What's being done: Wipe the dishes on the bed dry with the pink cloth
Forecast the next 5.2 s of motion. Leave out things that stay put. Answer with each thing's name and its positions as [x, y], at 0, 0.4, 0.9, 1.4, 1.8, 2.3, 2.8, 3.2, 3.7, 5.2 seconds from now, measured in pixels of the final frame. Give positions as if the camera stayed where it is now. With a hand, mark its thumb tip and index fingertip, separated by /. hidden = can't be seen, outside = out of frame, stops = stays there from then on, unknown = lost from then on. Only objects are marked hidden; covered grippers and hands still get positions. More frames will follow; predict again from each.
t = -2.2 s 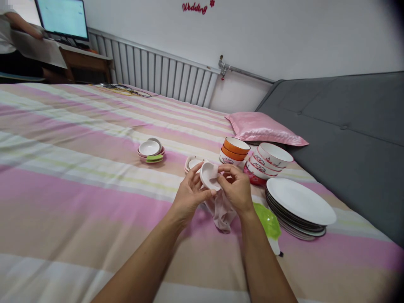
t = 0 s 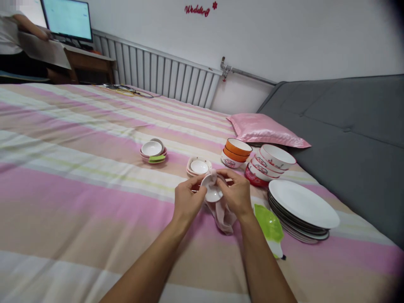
small white dish: [212, 189] [211, 194] [214, 181] [214, 190] [214, 207] [214, 185] [216, 187] [214, 195] [217, 187] [216, 186]
pink cloth: [223, 211] [223, 214] [223, 210] [223, 213] [225, 219] [223, 211] stops
left hand: [204, 189]/[211, 175] [204, 189]/[212, 179] [212, 185]/[208, 179] [206, 191]/[210, 184] [208, 196]/[204, 203] [213, 192]/[209, 182] [216, 188]/[211, 178] [215, 187]/[215, 182] [216, 191]/[210, 181] [213, 190]/[211, 183]
right hand: [218, 178]/[213, 173] [214, 182]/[208, 178] [219, 175]/[221, 172] [217, 180]/[214, 175] [216, 194]/[208, 191] [217, 180]/[220, 175] [218, 180]/[219, 175] [218, 185]/[213, 179] [220, 180]/[221, 174] [218, 178]/[220, 174]

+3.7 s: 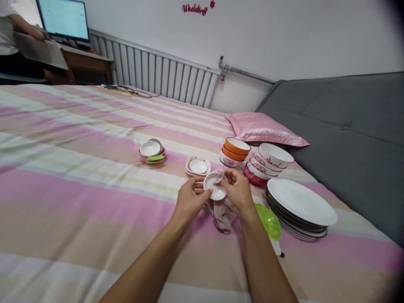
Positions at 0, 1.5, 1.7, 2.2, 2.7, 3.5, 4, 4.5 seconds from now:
left hand: [214, 190]/[208, 181] [211, 189]/[209, 183] [211, 191]/[211, 182] [209, 193]/[211, 185] [206, 196]/[212, 188] [208, 191]/[211, 182] [204, 191]/[208, 183] [203, 189]/[205, 181]
right hand: [218, 179]/[219, 173] [216, 177]/[218, 173] [216, 177]/[218, 173] [216, 181]/[214, 176] [213, 181]/[210, 177] [216, 177]/[213, 175] [216, 177]/[214, 174] [218, 175]/[217, 173]

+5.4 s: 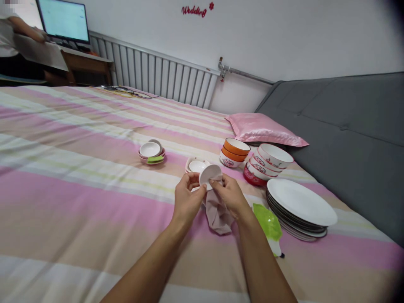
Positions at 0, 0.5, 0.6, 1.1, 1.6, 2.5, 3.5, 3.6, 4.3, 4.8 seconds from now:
small white dish: [210, 177] [208, 177] [209, 177] [208, 182] [207, 187] [208, 178] [188, 170] [191, 171] [208, 170] [196, 166]
pink cloth: [218, 211] [217, 211] [217, 211] [218, 211] [218, 213] [219, 213] [216, 210] [207, 222] stops
left hand: [207, 184]/[202, 177] [205, 184]/[201, 176] [206, 185]/[202, 178] [207, 183]/[203, 176] [203, 193]/[204, 195] [208, 184]/[206, 181] [192, 176]/[191, 178] [193, 176]/[192, 179] unknown
right hand: [210, 179]/[208, 179] [211, 178]/[208, 177] [212, 178]/[209, 178] [215, 178]/[212, 181] [216, 180]/[210, 182] [216, 178]/[211, 180] [209, 189]/[208, 188] [206, 184]/[200, 188] [212, 173]/[214, 171] [206, 163]/[206, 165]

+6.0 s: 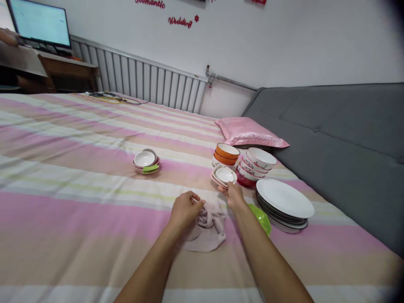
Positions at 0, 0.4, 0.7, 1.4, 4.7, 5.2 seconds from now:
pink cloth: [206, 226] [206, 226] [201, 225] outside stops
left hand: [203, 201]/[200, 202] [204, 200]/[201, 202] [199, 196]/[198, 196] [171, 242]/[170, 228] unknown

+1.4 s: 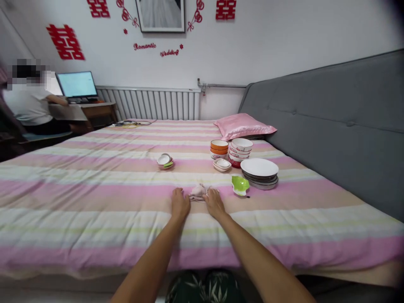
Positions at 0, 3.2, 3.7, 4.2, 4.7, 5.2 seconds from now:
right hand: [204, 195]/[206, 195] [219, 214]/[225, 203] [217, 217]/[223, 205] [216, 214]/[221, 204] [209, 196]/[212, 188] [208, 194]/[208, 190]

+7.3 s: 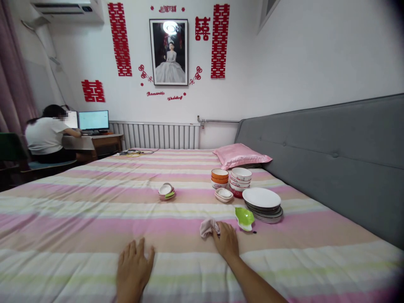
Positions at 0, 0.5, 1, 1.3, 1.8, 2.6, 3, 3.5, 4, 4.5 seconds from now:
pink cloth: [208, 228] [209, 228] [209, 229] [209, 229] [211, 229] [212, 210] stops
stack of small dishes with green handle: [167, 192] [167, 192] [167, 192] [167, 192] [167, 192] [172, 191] [171, 189] [173, 202] [168, 221] [170, 223]
left hand: [151, 250]/[141, 239] [151, 250]/[142, 240] [152, 249]/[142, 241] [152, 249]/[143, 240] [157, 244]/[150, 242] [173, 192]/[175, 199] [174, 190]/[175, 193] [171, 206]/[172, 210] [164, 223]/[159, 236] [169, 212]/[171, 209]
right hand: [216, 229]/[216, 227] [216, 229]/[216, 228] [216, 230]/[217, 229] [216, 230]/[217, 230] [216, 230]/[219, 230] [216, 210]/[220, 214] stops

